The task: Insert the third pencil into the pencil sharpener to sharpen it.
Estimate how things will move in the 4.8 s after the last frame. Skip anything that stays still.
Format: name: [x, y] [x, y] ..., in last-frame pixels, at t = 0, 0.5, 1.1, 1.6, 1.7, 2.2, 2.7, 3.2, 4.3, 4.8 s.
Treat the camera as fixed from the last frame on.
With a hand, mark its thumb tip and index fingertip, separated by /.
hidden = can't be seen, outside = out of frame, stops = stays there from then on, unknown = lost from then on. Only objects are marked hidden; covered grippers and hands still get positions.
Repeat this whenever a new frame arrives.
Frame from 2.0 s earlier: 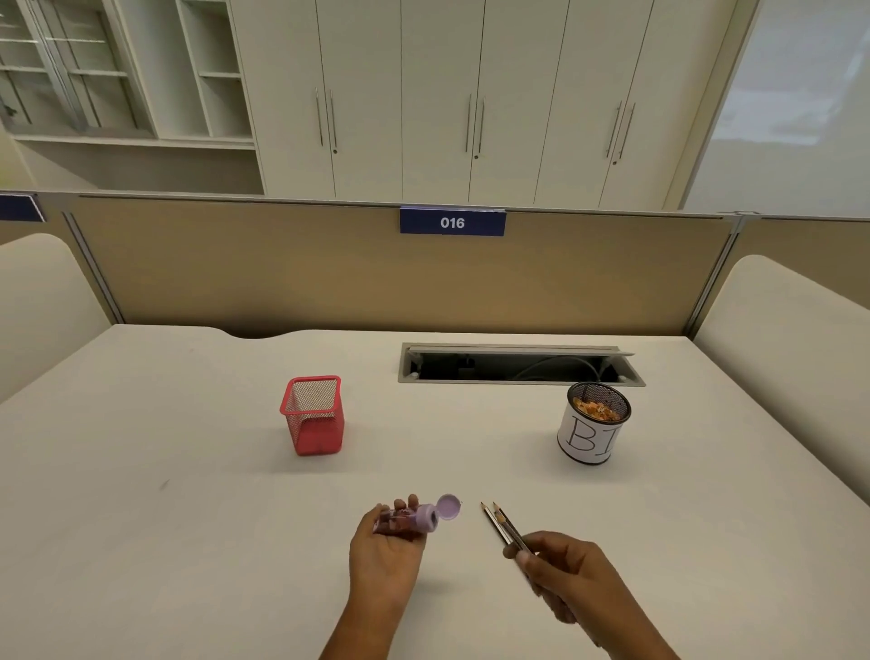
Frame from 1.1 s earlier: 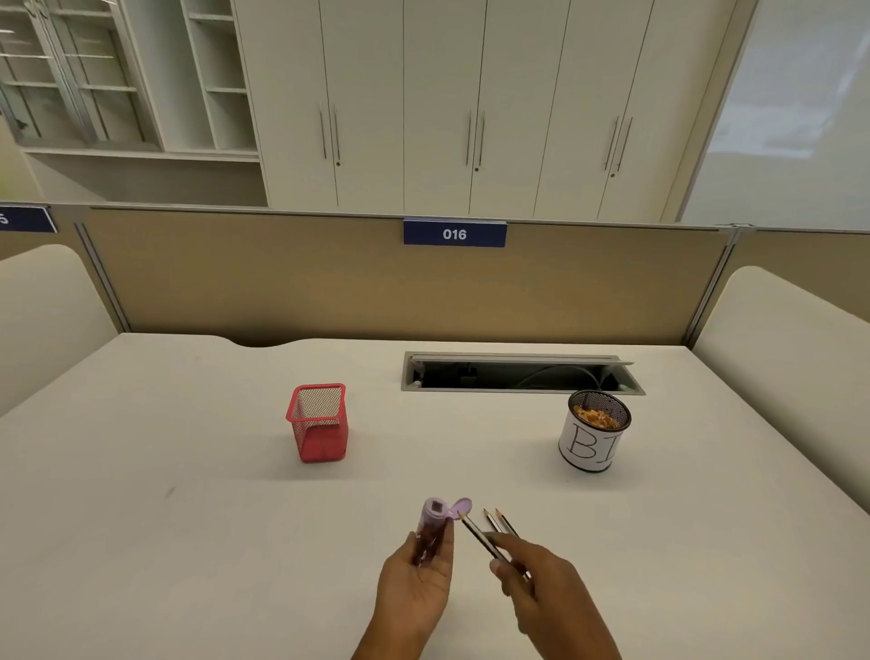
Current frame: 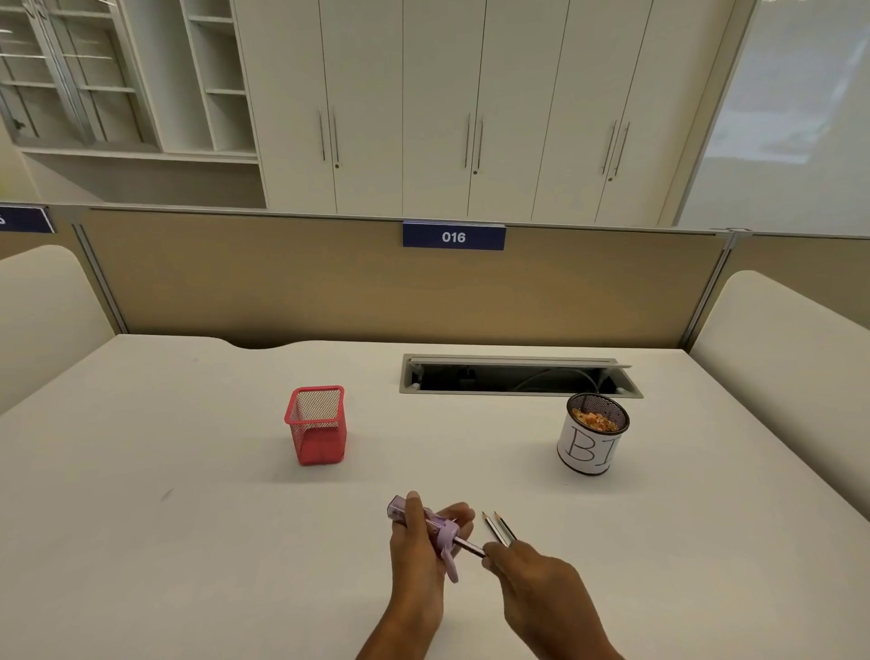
purple tube pencil sharpener: [423, 521] [431, 524] [440, 522] [431, 513] [433, 513] [442, 522] [439, 513] [444, 508] [444, 507] [454, 501]
purple sharpener cap with flip lid: [446, 533] [452, 539] [462, 538] [455, 521] [457, 521] [462, 536] [460, 523] [463, 520] [465, 515] [471, 519]
black and silver striped pencil: [481, 552] [487, 568] [490, 561] [494, 542] [490, 534] [495, 566] [492, 543] [489, 536] [494, 527] [500, 556]
left hand: [431, 473]/[460, 497] [429, 498]/[433, 483] [426, 484]/[434, 494] [414, 478]/[429, 489] [410, 476]/[428, 489] [425, 481]/[437, 502] [416, 475]/[428, 490] [422, 467]/[431, 482] [419, 469]/[438, 488] [441, 457]/[449, 478]
right hand: [487, 552]/[489, 563] [477, 572]/[485, 570] [490, 551]/[495, 580] [486, 572]/[486, 548] [501, 562]/[496, 559] [499, 559]/[491, 582] [499, 555]/[495, 561] [493, 525]/[502, 536] [506, 521]/[504, 536] [490, 555]/[506, 573]

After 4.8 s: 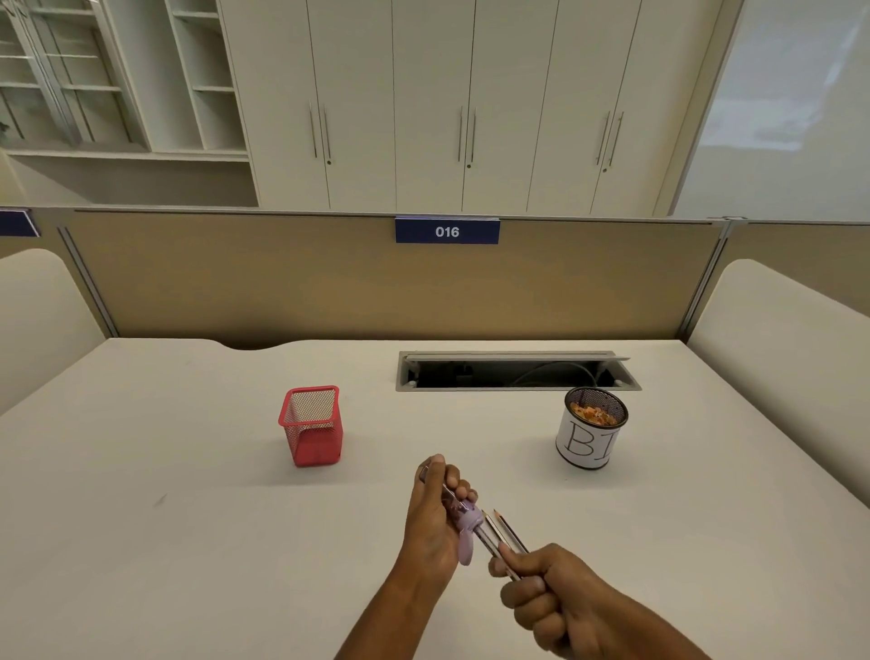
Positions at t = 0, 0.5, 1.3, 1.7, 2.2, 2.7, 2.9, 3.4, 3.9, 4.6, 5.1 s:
purple tube pencil sharpener: [451, 501] [443, 511] [444, 514] [446, 510] [451, 529] [463, 527] [465, 523] [434, 531] [452, 528] [435, 546] [441, 560]
purple sharpener cap with flip lid: [469, 518] [466, 518] [465, 526] [467, 522] [473, 540] [482, 547] [480, 545] [455, 539] [470, 547] [456, 553] [455, 576]
black and silver striped pencil: [499, 557] [487, 526] [488, 542] [491, 541] [495, 552] [499, 560] [498, 566] [490, 553] [498, 576] [485, 567] [476, 596]
left hand: [438, 456]/[446, 477] [415, 472]/[431, 487] [422, 470]/[434, 489] [424, 468]/[434, 482] [424, 492]/[442, 505] [446, 483]/[452, 499] [454, 482]/[457, 497] [406, 492]/[423, 509] [437, 486]/[447, 506] [406, 510]/[427, 525] [417, 513]/[434, 536]
right hand: [489, 556]/[505, 574] [502, 531]/[496, 547] [484, 513]/[488, 533] [492, 545]/[486, 571] [492, 599]/[488, 562] [492, 560]/[504, 594] [490, 563]/[500, 582] [495, 592]/[500, 563] [491, 581]/[506, 617] [514, 589]/[498, 586] [464, 596]/[467, 640]

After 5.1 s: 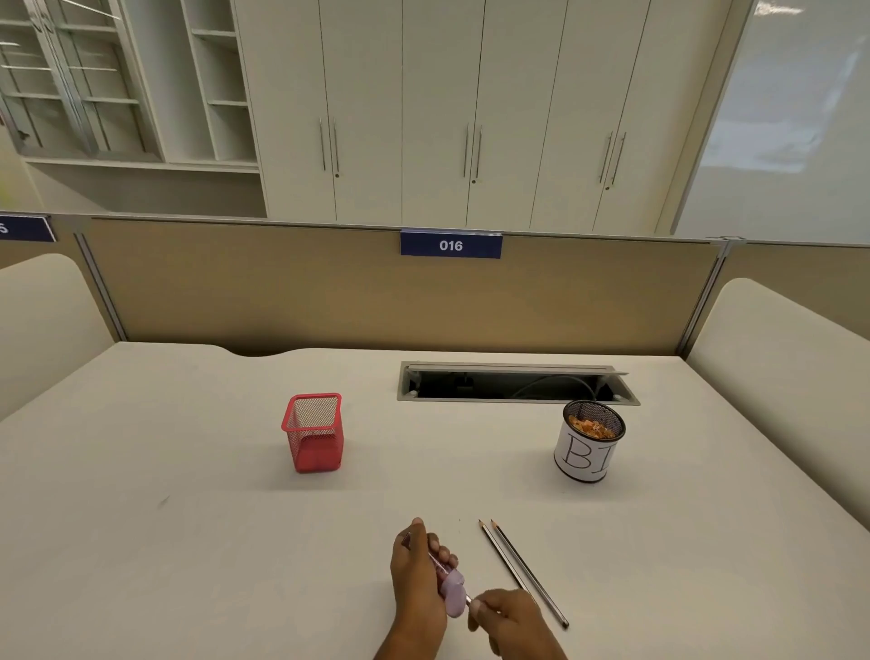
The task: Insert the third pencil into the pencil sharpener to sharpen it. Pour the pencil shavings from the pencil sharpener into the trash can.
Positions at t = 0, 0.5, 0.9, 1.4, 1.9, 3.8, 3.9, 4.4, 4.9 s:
purple tube pencil sharpener: [438, 567] [431, 540] [421, 535] [420, 528] [421, 535] hidden hidden hidden hidden
purple sharpener cap with flip lid: [451, 584] [445, 553] [439, 537] [437, 523] [436, 530] hidden hidden hidden hidden
black and silver striped pencil: [472, 603] [500, 585] [523, 571] [522, 543] [494, 563] hidden hidden hidden hidden
left hand: [415, 520]/[431, 543] [414, 494]/[423, 512] [398, 508]/[406, 513] [398, 518]/[420, 513] [397, 527]/[414, 526] unknown

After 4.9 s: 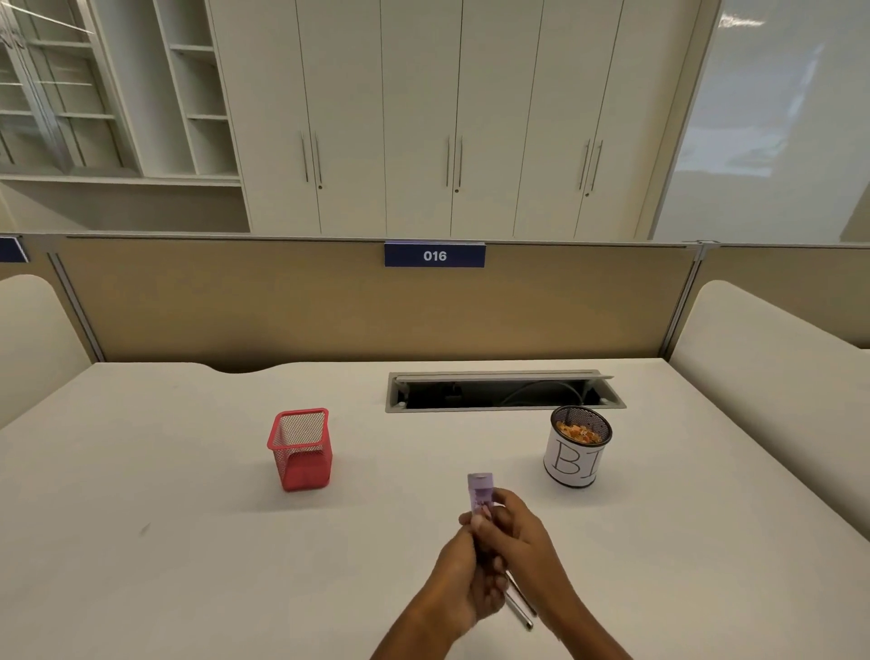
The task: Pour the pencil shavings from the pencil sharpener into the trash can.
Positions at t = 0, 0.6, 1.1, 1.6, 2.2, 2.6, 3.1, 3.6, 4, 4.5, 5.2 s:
purple tube pencil sharpener: hidden hidden hidden hidden [609, 422] [615, 413] [620, 408] [613, 418] [627, 416] [610, 410] [544, 430]
purple sharpener cap with flip lid: hidden hidden hidden hidden [575, 398] [570, 406] [560, 400] [555, 398] [559, 419] [570, 420] [522, 431]

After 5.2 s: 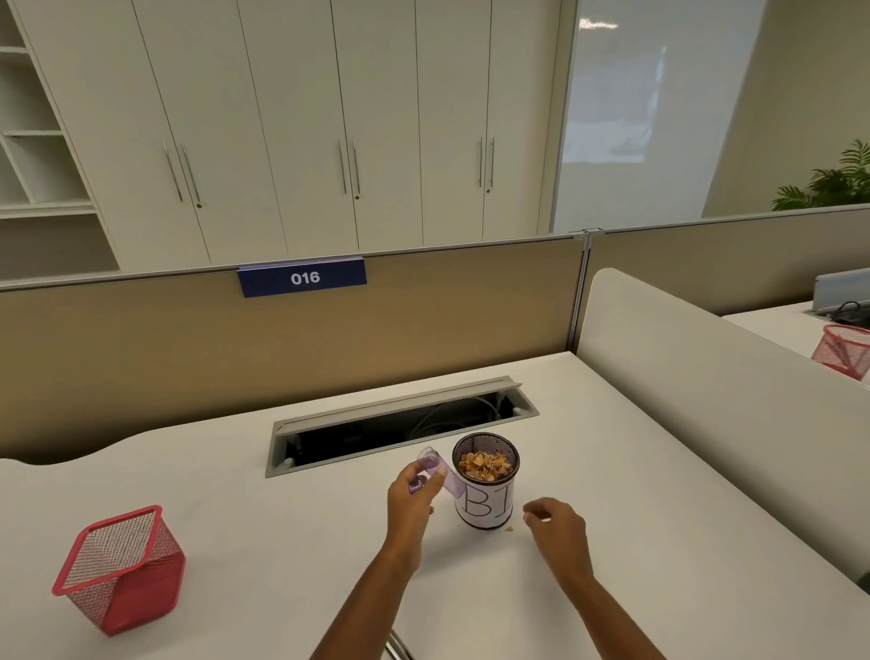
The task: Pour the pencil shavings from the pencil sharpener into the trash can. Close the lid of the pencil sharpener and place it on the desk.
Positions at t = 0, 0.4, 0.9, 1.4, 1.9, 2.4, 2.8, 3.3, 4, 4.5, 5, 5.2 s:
purple tube pencil sharpener: [443, 475] [428, 487] [424, 496] [426, 506] [405, 545] [380, 597] [375, 602] [384, 607] [371, 630] [369, 641] [358, 641] [366, 641]
purple sharpener cap with flip lid: [419, 480] [404, 492] [399, 501] [399, 511] [365, 550] [339, 581] [332, 579] [344, 587] [343, 597] [340, 608] [338, 605] [345, 609]
left hand: [440, 468]/[431, 456] [423, 482]/[412, 470] [422, 495]/[412, 479] [419, 498]/[416, 486] [357, 521]/[379, 517] [332, 582]/[339, 541] [329, 582]/[331, 542] [342, 588]/[344, 568] [338, 599]/[348, 585] [334, 608]/[354, 600] [326, 604]/[356, 601] [327, 609]/[360, 604]
right hand: [531, 516]/[525, 510] [514, 523]/[509, 520] [527, 473]/[527, 472] [465, 471]/[465, 467] [403, 568]/[401, 530] [382, 623]/[375, 569] [373, 628]/[365, 568] [382, 635]/[375, 578] [337, 657]/[363, 551] outside/[339, 576] [322, 653]/[328, 577] [325, 656]/[332, 573]

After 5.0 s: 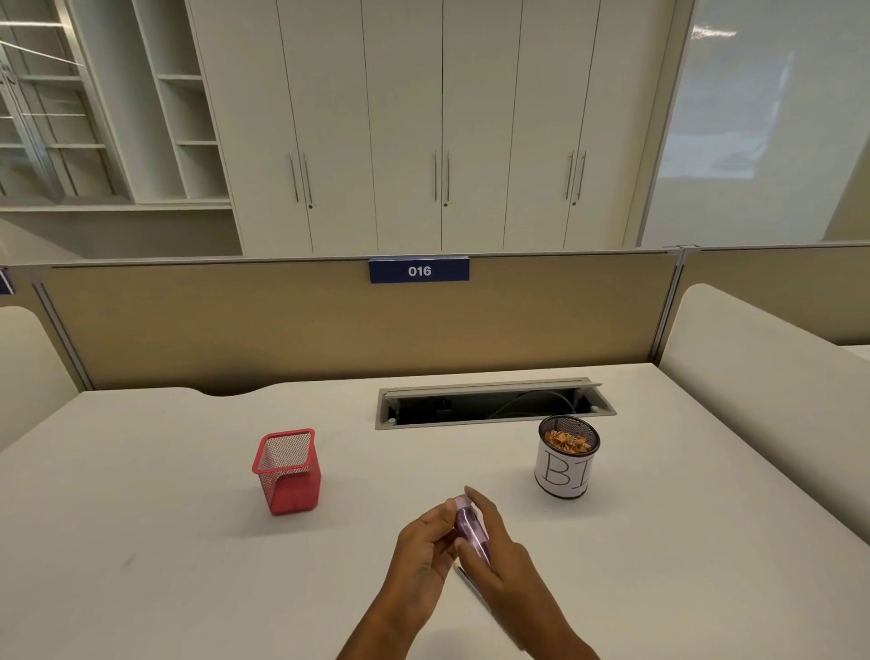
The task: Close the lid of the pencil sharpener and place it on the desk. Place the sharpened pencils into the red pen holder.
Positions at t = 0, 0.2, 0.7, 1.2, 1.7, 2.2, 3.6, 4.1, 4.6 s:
purple tube pencil sharpener: [473, 532] [478, 534] [459, 562] [415, 594] [419, 592] [392, 610] stops
purple sharpener cap with flip lid: [461, 504] [465, 508] [445, 547] [405, 562] [413, 560] [381, 576] stops
black and silver striped pencil: [481, 599] [481, 599] [481, 599] [481, 599] [481, 599] [481, 599] [481, 599] [461, 579] [303, 435]
pair of black and silver striped pencils: [511, 586] [511, 586] [511, 586] [490, 575] [487, 561] [479, 512] [288, 469] stops
left hand: [453, 501]/[477, 500] [454, 504]/[479, 503] [454, 549]/[462, 555] [418, 565]/[405, 563] [414, 545]/[402, 542] [373, 614]/[349, 583] [327, 554]/[322, 538] [325, 555]/[324, 547] [331, 554]/[328, 551]
right hand: [453, 528]/[456, 481] [453, 532]/[457, 481] [446, 566]/[456, 521] [497, 568]/[504, 550] [504, 561]/[501, 574] [491, 595]/[495, 561] [418, 507]/[410, 509] [442, 537]/[447, 539] [320, 421]/[323, 415]

